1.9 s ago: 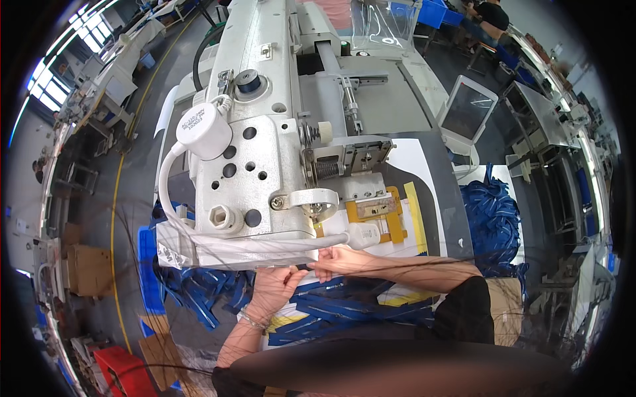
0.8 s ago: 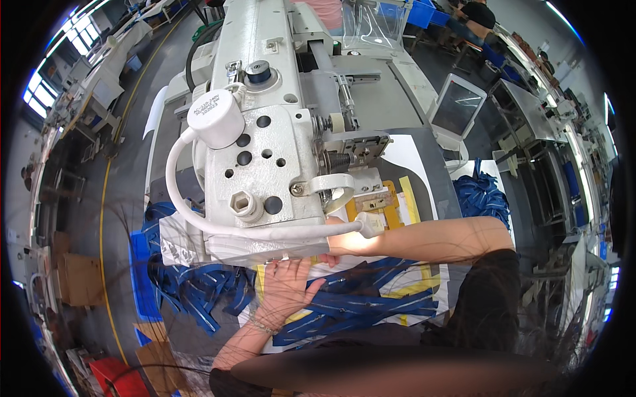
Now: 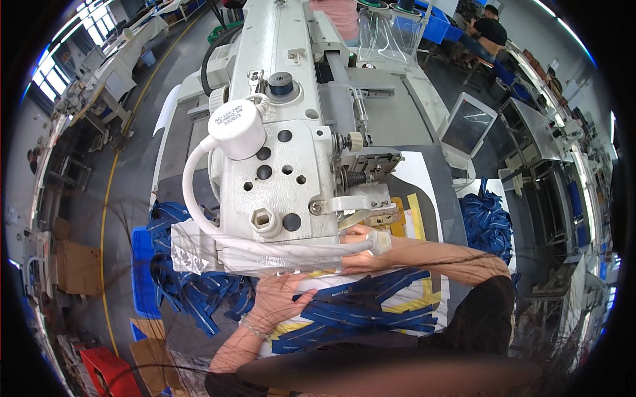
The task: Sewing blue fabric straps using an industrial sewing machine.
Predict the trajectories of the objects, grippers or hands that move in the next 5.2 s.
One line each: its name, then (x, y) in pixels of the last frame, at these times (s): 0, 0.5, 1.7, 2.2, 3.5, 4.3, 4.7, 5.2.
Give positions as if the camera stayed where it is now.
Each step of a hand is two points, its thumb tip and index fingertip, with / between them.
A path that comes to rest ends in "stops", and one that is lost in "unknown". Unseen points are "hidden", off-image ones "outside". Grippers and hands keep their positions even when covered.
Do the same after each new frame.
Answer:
blue zipper strap: hidden hidden (350, 316) (344, 311) (347, 246) (357, 244) (405, 237) (408, 237)
left hand: (314, 293)/(302, 275) (300, 294)/(292, 287) (322, 327)/(318, 315) (311, 299)/(304, 292) (336, 307)/(330, 272) (332, 323)/(338, 305) (339, 316)/(338, 287) (339, 320)/(335, 287)
right hand: (345, 271)/(324, 263) (345, 274)/(326, 266) (388, 310)/(390, 303) (385, 321)/(384, 316) (351, 234)/(349, 216) (337, 231)/(332, 217) (357, 265)/(342, 252) (361, 265)/(345, 257)

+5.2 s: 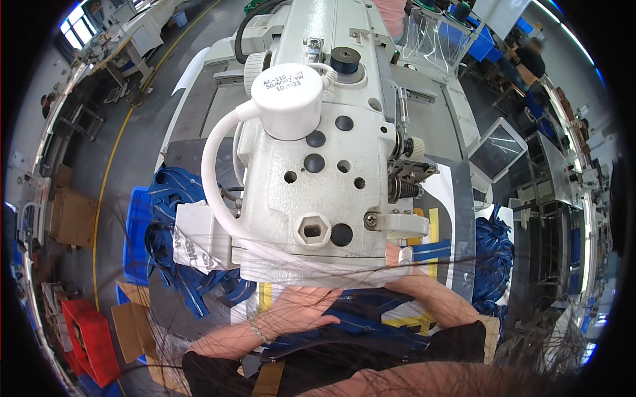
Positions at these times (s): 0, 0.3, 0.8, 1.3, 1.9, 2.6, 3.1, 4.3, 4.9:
left hand: (336, 323)/(338, 289) (337, 321)/(339, 287) (337, 320)/(340, 286) (338, 324)/(341, 290) (337, 321)/(338, 288) (338, 322)/(341, 285) (341, 324)/(340, 288) (304, 281)/(310, 267) (310, 276)/(323, 255)
right hand: (368, 271)/(354, 260) (370, 272)/(355, 260) (368, 275)/(355, 262) (369, 274)/(355, 261) (369, 276)/(355, 261) (372, 272)/(355, 263) (368, 270)/(354, 260) (358, 271)/(344, 260) (355, 265)/(344, 255)

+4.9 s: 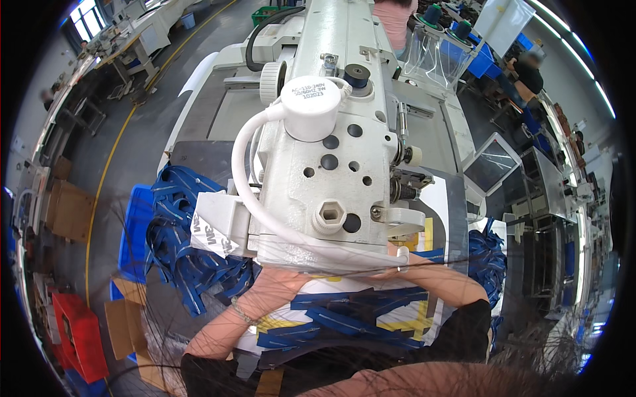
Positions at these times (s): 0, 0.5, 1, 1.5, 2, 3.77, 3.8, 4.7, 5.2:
blue zipper strap: (419, 258) (422, 256) (420, 258) (418, 258) (418, 258) (401, 255) (401, 255) (388, 245) (388, 248)
left hand: (308, 279)/(322, 259) (309, 278)/(322, 259) (309, 282)/(312, 261) (308, 281)/(311, 255) (308, 278)/(310, 260) (296, 270)/(302, 250) (296, 269)/(301, 249) (286, 253)/(288, 222) (281, 264)/(290, 247)
right hand: (352, 270)/(341, 260) (353, 276)/(339, 262) (347, 278)/(338, 270) (344, 276)/(336, 266) (348, 270)/(335, 265) (349, 277)/(335, 266) (349, 277)/(335, 266) (342, 272)/(329, 251) (343, 271)/(338, 266)

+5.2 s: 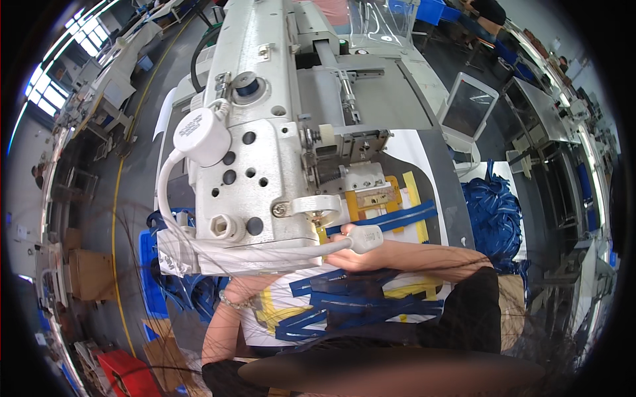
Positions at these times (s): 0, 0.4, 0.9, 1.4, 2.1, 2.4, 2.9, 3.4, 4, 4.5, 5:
blue zipper strap: (378, 223) (398, 231) (401, 235) (384, 223) (399, 222) (400, 227) (253, 292) (252, 305) (207, 293) hidden hidden
left hand: (277, 267)/(284, 249) (299, 294)/(286, 277) (304, 277)/(293, 256) (304, 278)/(296, 261) (304, 274)/(298, 259) (320, 276)/(312, 258) (311, 351)/(334, 303) (225, 287)/(207, 262) (183, 272)/(167, 258) (305, 309)/(305, 291) (333, 317)/(324, 302)
right hand: (338, 259)/(331, 255) (334, 239)/(324, 220) (343, 251)/(327, 239) (339, 258)/(327, 253) (355, 256)/(345, 251) (352, 256)/(338, 253) (375, 353)/(342, 360) (350, 339)/(317, 330) (358, 285)/(356, 273) (349, 301)/(343, 287) (359, 302)/(348, 288)

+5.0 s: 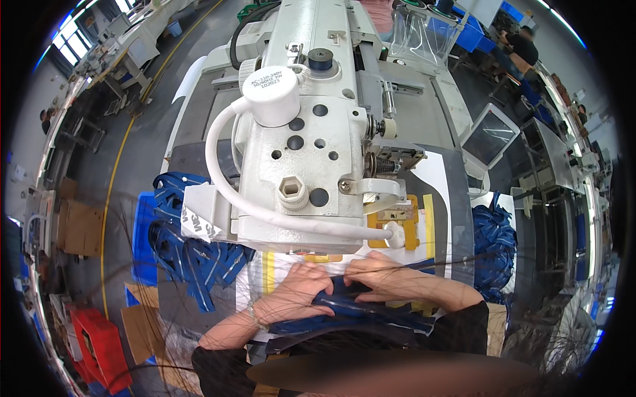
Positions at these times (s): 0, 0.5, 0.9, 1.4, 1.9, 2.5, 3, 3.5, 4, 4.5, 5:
small dark fabric tab: hidden hidden (339, 285) (334, 285) (328, 284) (329, 279) (327, 270) stops
left hand: (332, 312)/(326, 296) (328, 302)/(322, 295) (324, 293)/(318, 287) (323, 293)/(326, 278) (318, 293)/(326, 282) (326, 300)/(334, 289) (325, 284)/(319, 276) (330, 278)/(316, 277) (329, 277)/(315, 276) (329, 278)/(314, 277) (320, 274)/(306, 271)
right hand: (361, 301)/(354, 285) (369, 297)/(364, 281) (367, 296)/(366, 287) (359, 280)/(354, 274) (346, 288)/(339, 284) (336, 282)/(340, 280) (335, 272)/(334, 270) (332, 287)/(334, 274) (333, 283)/(334, 274) stops

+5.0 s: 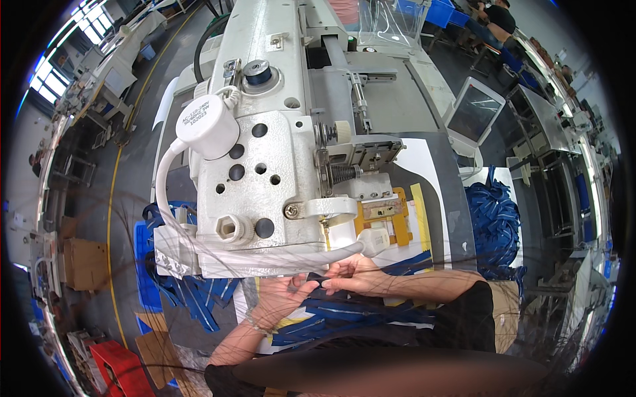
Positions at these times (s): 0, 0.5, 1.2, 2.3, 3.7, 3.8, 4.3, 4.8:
small dark fabric tab: (315, 279) (316, 280) (317, 281) (322, 288) (320, 279) (320, 278) (320, 279) (316, 263)
left hand: (314, 282)/(300, 281) (314, 284)/(305, 292) (316, 283)/(301, 294) (322, 296)/(307, 298) (319, 283)/(318, 284) (320, 282)/(318, 284) (319, 282)/(313, 285) (310, 280)/(295, 280)
right hand: (327, 286)/(329, 283) (326, 286)/(328, 283) (326, 286)/(328, 280) (330, 295)/(336, 289) (325, 287)/(339, 288) (325, 286)/(339, 287) (323, 287)/(337, 287) (317, 254)/(328, 259)

